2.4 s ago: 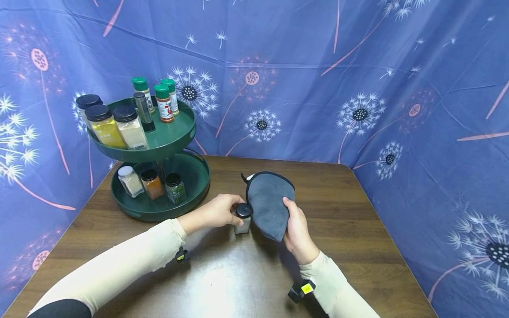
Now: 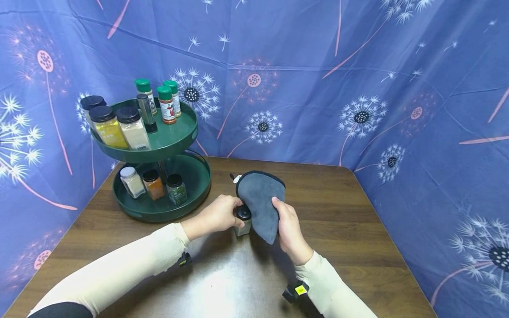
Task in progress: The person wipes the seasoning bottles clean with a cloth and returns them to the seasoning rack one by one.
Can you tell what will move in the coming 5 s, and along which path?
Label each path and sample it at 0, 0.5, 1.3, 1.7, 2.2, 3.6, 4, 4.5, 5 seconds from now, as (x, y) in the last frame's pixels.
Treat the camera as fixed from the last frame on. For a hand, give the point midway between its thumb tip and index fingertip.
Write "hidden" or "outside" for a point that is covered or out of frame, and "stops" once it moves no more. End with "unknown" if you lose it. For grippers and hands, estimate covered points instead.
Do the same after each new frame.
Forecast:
gray cleaning cloth: (262, 201) (258, 212) (258, 214) (261, 205) (266, 203) (269, 202) (264, 199) (260, 213) (262, 204)
right hand: (275, 205) (266, 215) (266, 217) (273, 208) (282, 201) (284, 202) (278, 202) (268, 216) (273, 209)

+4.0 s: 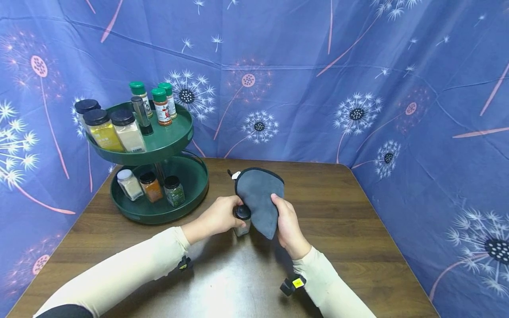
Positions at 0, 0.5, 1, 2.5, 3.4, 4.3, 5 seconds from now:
small black-lidded jar of pale seasoning: (242, 220) (241, 220) (241, 220) (242, 220) (242, 220) (248, 203) (243, 199)
gray cleaning cloth: (260, 198) (256, 212) (259, 203) (258, 214) (270, 206) (259, 213) (263, 211)
left hand: (248, 219) (247, 220) (247, 219) (249, 219) (247, 224) (252, 208) (248, 204)
right hand: (274, 200) (265, 215) (269, 208) (270, 215) (282, 206) (271, 200) (279, 202)

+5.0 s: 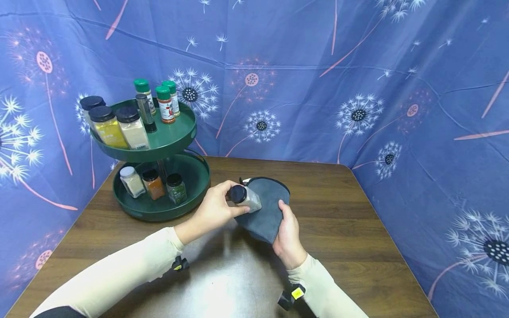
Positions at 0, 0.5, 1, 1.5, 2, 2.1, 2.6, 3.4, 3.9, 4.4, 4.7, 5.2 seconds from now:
small black-lidded jar of pale seasoning: (246, 198) (248, 201) (243, 198) (244, 200) (238, 196) (234, 192) (212, 173) (193, 173) (192, 173) (192, 173) (192, 175) (193, 178)
gray cleaning cloth: (265, 209) (258, 217) (265, 211) (258, 214) (255, 217) (257, 215) (263, 214) (266, 214) (269, 213) (273, 210) (283, 203) (277, 202)
left hand: (251, 203) (254, 206) (248, 202) (249, 205) (243, 197) (240, 193) (215, 171) (195, 168) (194, 169) (195, 172) (197, 169) (199, 163)
right hand: (281, 201) (273, 204) (282, 204) (272, 204) (273, 205) (275, 206) (282, 206) (284, 206) (287, 206) (291, 204) (298, 200) (288, 206)

